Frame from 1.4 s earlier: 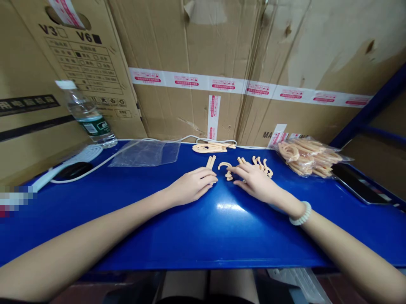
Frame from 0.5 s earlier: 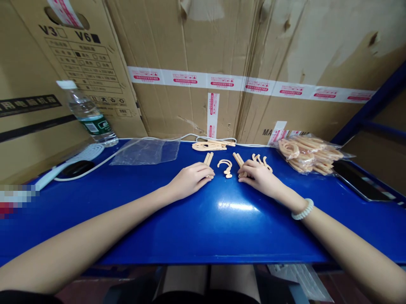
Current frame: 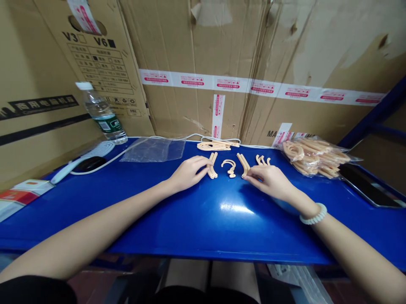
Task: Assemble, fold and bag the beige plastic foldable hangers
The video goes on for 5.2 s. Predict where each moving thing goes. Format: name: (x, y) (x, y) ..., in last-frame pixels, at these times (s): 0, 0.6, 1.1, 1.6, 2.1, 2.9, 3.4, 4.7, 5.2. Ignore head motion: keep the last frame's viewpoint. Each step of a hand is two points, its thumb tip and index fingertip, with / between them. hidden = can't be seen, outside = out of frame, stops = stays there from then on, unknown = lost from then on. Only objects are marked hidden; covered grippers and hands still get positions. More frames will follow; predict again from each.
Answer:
beige foldable hanger: (214, 144) (214, 144) (223, 146) (243, 138) (234, 183) (233, 186) (229, 180) (222, 186) (217, 200)
beige hanger end extension: hidden hidden hidden hidden hidden hidden hidden (258, 165) (257, 175)
left hand: (210, 168)/(214, 167) (221, 138)/(223, 137) (234, 146)/(236, 146) (242, 128)/(242, 124) (230, 166)/(226, 160) (236, 189)/(233, 176) (226, 172)/(227, 174) (232, 186)/(233, 184) (235, 188)/(236, 187)
right hand: (245, 178)/(248, 181) (240, 184)/(248, 191) (245, 178)/(251, 186) (255, 163)/(254, 167) (226, 191)/(227, 172) (237, 194)/(228, 175) (243, 175)/(244, 173) (242, 179)/(243, 174) (238, 183)/(237, 183)

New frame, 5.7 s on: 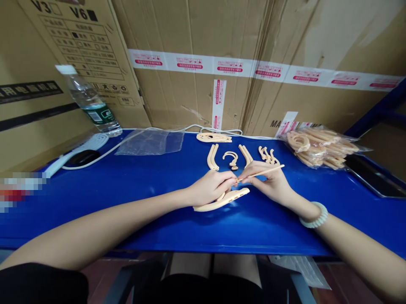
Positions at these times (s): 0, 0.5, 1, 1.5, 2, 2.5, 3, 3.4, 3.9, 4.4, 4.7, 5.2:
beige foldable hanger: (221, 199) (221, 200) (220, 193) (218, 191) (220, 188) (222, 187) (224, 181) (221, 178) (218, 175) (223, 181) (220, 177) (220, 176)
beige hanger end extension: (263, 172) (264, 180) (270, 175) (273, 156) (273, 158) (277, 159) stops
curved beige hanger arm: hidden hidden hidden hidden hidden (232, 186) (234, 174) (246, 171) (256, 170) (263, 155) (255, 156) (254, 157)
left hand: (235, 180)/(236, 189) (236, 180)/(234, 191) (238, 177)/(233, 190) (236, 171)/(236, 179) (235, 167)/(237, 173) (232, 166)/(238, 167) (232, 165)/(231, 174) (224, 162)/(222, 174) (223, 161)/(221, 169) (229, 168)/(225, 178) (225, 164)/(223, 173) (223, 163)/(221, 171)
right hand: (244, 179)/(239, 182) (248, 179)/(238, 186) (253, 173)/(244, 177) (278, 152)/(271, 148) (273, 156)/(270, 154) (239, 196)/(232, 191) (235, 197)/(231, 200) (239, 188)/(236, 190) (244, 182)/(243, 190) (263, 158)/(258, 158) (259, 164)/(255, 166) (257, 170)/(256, 169)

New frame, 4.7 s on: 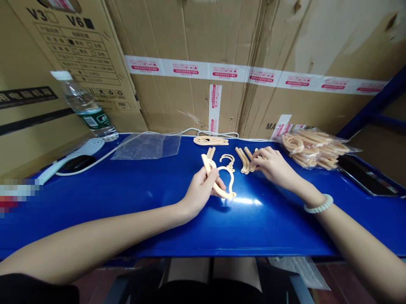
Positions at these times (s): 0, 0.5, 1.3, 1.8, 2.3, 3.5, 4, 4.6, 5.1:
beige foldable hanger: (217, 180) (216, 179) (219, 171) (219, 169) (222, 171) (217, 187) (215, 188) (214, 188) (211, 189)
beige hanger end extension: hidden hidden hidden (226, 155) (233, 169) (249, 192) (246, 191) (243, 191) (245, 179)
beige hanger hook: (228, 177) (227, 175) (230, 177) (234, 186) (233, 188) (214, 202) (214, 203) (215, 203) (215, 199)
left hand: (221, 166)/(219, 176) (220, 166)/(218, 174) (220, 170)/(221, 170) (220, 165)/(226, 162) (223, 167)/(229, 165) (221, 180)/(222, 182) (223, 180)/(221, 183) (225, 178)/(225, 178) (225, 173)/(226, 178)
right hand: (255, 165)/(251, 168) (253, 171)/(253, 171) (242, 184)/(228, 176) (248, 182)/(237, 182) (246, 178)/(238, 165) (235, 181)/(237, 191) (233, 181)/(238, 193) (234, 180)/(239, 194) (238, 175)/(237, 185)

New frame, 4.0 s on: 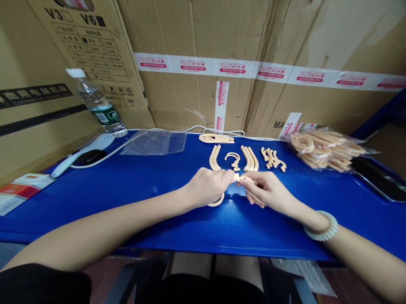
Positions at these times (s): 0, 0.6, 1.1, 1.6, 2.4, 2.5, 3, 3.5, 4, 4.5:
beige foldable hanger: (220, 187) (219, 187) (215, 188) (214, 185) (219, 180) (219, 178) (221, 180) (232, 164) (214, 175) (216, 172)
beige hanger end extension: (252, 191) (249, 190) (252, 178) (275, 153) (270, 157) stops
beige hanger hook: (218, 201) (220, 201) (220, 198) (223, 185) (232, 174) (232, 173) (231, 174) (252, 164) (252, 170) (250, 171)
left hand: (228, 178)/(226, 181) (230, 176)/(230, 176) (230, 171)/(231, 177) (223, 165)/(228, 166) (217, 159)/(220, 161) (216, 158)/(219, 160) (219, 160)/(222, 160) (228, 171)/(235, 155) (235, 185)/(232, 187) (233, 182)/(230, 189)
right hand: (239, 180)/(244, 192) (239, 179)/(245, 193) (244, 174)/(243, 184) (275, 145)/(274, 146) (267, 159)/(258, 155) (254, 170)/(245, 160) (234, 199)/(227, 190) (243, 181)/(243, 179) (241, 187)/(241, 186) (237, 192)/(237, 187)

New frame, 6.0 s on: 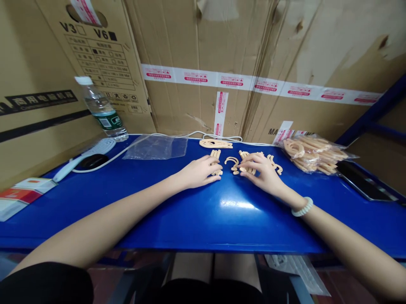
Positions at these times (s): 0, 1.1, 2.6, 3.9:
beige hanger end extension: hidden (275, 164) (267, 161) (274, 159)
right hand: (240, 172)/(237, 169) (271, 174)/(259, 162) (261, 168)/(256, 163) (265, 164)/(260, 158)

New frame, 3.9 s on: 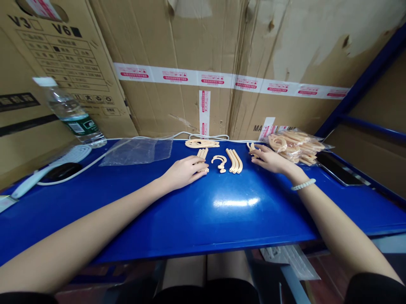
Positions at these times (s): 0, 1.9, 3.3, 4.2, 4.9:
beige foldable hanger: (202, 144) (203, 142) (222, 176) (219, 164) (213, 185)
left hand: (206, 172)/(208, 168) (195, 146)/(202, 140) (218, 179)/(216, 173) (203, 161)/(203, 165) (222, 173)/(219, 180)
right hand: (251, 159)/(247, 154) (234, 161)/(232, 162) (227, 173)/(229, 174) (238, 158)/(242, 161) (229, 171)/(231, 169)

